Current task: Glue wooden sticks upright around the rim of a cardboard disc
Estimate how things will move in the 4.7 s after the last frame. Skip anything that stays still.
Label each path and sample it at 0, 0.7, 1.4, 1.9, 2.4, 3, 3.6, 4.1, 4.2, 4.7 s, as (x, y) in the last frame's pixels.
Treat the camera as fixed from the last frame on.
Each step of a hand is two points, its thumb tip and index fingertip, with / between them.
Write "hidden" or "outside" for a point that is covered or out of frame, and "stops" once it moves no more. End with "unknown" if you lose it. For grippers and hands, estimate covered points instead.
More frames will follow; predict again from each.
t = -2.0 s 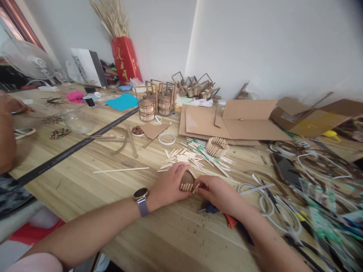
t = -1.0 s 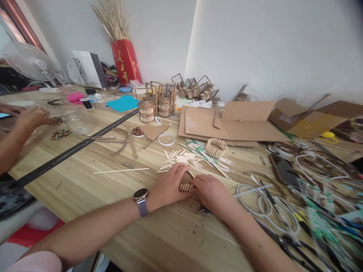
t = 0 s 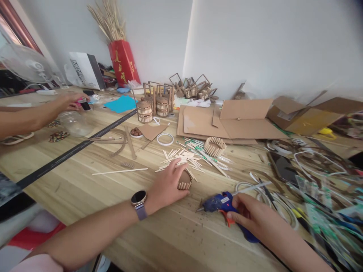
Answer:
blue hot glue gun: (223, 203) (222, 190) (229, 198) (223, 203) (221, 203) (221, 203) (224, 206) (215, 213) stops
right hand: (230, 212)/(236, 215) (229, 200)/(228, 202) (219, 205)/(215, 203) (213, 208)/(208, 206) (212, 208)/(207, 205) (212, 208)/(207, 204) (220, 206)/(228, 229) (204, 181)/(196, 171) (199, 178)/(190, 166) (206, 181)/(203, 185)

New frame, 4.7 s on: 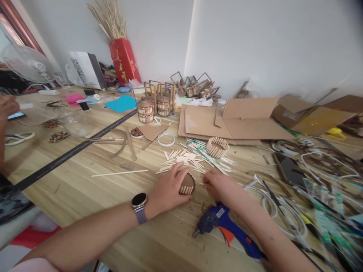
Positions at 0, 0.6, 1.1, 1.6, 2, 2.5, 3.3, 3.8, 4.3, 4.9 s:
blue hot glue gun: (219, 218) (219, 218) (219, 218) (219, 218) (219, 218) (219, 218) (219, 218) (221, 219) (233, 198) (231, 204)
short wooden stick: (202, 184) (205, 182) (196, 192) (193, 191) (192, 190) (192, 190) hidden hidden hidden hidden
right hand: (208, 184)/(205, 187) (209, 183)/(205, 186) (202, 192)/(199, 193) (195, 191)/(195, 192) (196, 192)/(195, 192) (196, 191)/(195, 192) (219, 201)/(226, 209) (233, 234)/(231, 233) (242, 213)/(236, 198) (218, 210)/(217, 210)

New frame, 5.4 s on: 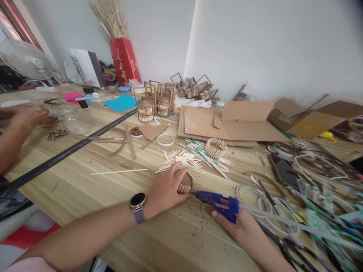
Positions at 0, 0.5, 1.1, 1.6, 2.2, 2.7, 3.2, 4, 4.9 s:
blue hot glue gun: (224, 205) (221, 205) (221, 205) (221, 205) (227, 208) (217, 215) stops
short wooden stick: hidden hidden hidden hidden hidden hidden (200, 178) (192, 190) (190, 188)
right hand: (211, 209)/(206, 198) (210, 208)/(206, 198) (210, 208)/(207, 198) (211, 208)/(208, 200) (221, 216)/(225, 232) (217, 186)/(220, 191) (207, 180)/(202, 181) (195, 191)/(192, 193) (194, 189)/(192, 192)

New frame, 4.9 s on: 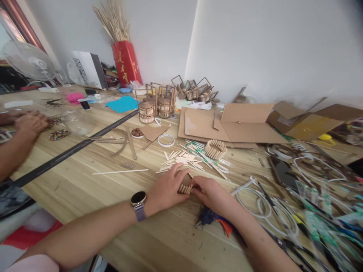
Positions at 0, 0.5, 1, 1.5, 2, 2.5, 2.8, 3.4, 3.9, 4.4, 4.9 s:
blue hot glue gun: (214, 218) (214, 218) (220, 213) (221, 199) (229, 205) (223, 208) (222, 208) (220, 207) (220, 207) (226, 203) (216, 224)
right hand: (194, 190)/(192, 193) (218, 205)/(227, 215) (227, 224)/(231, 223) (227, 207)/(226, 206) (216, 212)/(212, 206) (211, 212)/(210, 211) unknown

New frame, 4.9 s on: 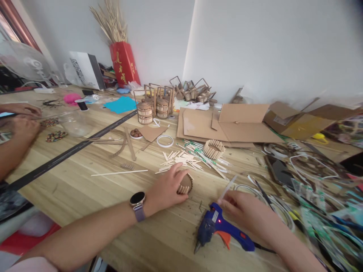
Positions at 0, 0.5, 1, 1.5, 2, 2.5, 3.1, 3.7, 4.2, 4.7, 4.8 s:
blue hot glue gun: (216, 222) (216, 222) (216, 222) (216, 222) (216, 222) (216, 222) (216, 222) (216, 222) (216, 222) (216, 208) (217, 199)
short wooden stick: hidden hidden hidden (203, 175) (196, 189) (192, 191) (190, 191) hidden hidden hidden hidden
left hand: (184, 196)/(189, 171) (184, 194)/(189, 164) (184, 195)/(189, 164) (184, 195)/(190, 165) (184, 196)/(189, 166) stops
right hand: (218, 200)/(227, 213) (189, 169)/(192, 173) (186, 169)/(190, 170) (207, 177)/(200, 175) (200, 186)/(197, 188) (198, 190)/(194, 191) (193, 190)/(192, 193) (194, 190)/(188, 186) (231, 227)/(237, 226) (229, 221)/(233, 222) (228, 211)/(232, 213)

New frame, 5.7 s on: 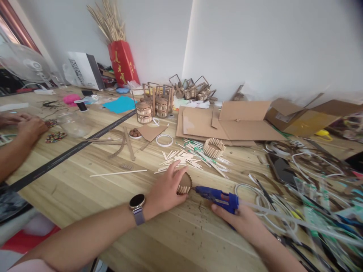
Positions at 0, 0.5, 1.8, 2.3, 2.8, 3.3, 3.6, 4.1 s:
blue hot glue gun: (223, 199) (224, 201) (221, 203) (224, 199) (215, 212) stops
short wooden stick: hidden hidden hidden hidden hidden hidden (201, 172) (208, 185)
right hand: (212, 203)/(207, 199) (209, 204)/(204, 199) (209, 205)/(205, 203) (211, 201)/(208, 200) (211, 213)/(225, 228) (199, 170)/(190, 163) (205, 173)/(200, 177) (208, 179)/(206, 183)

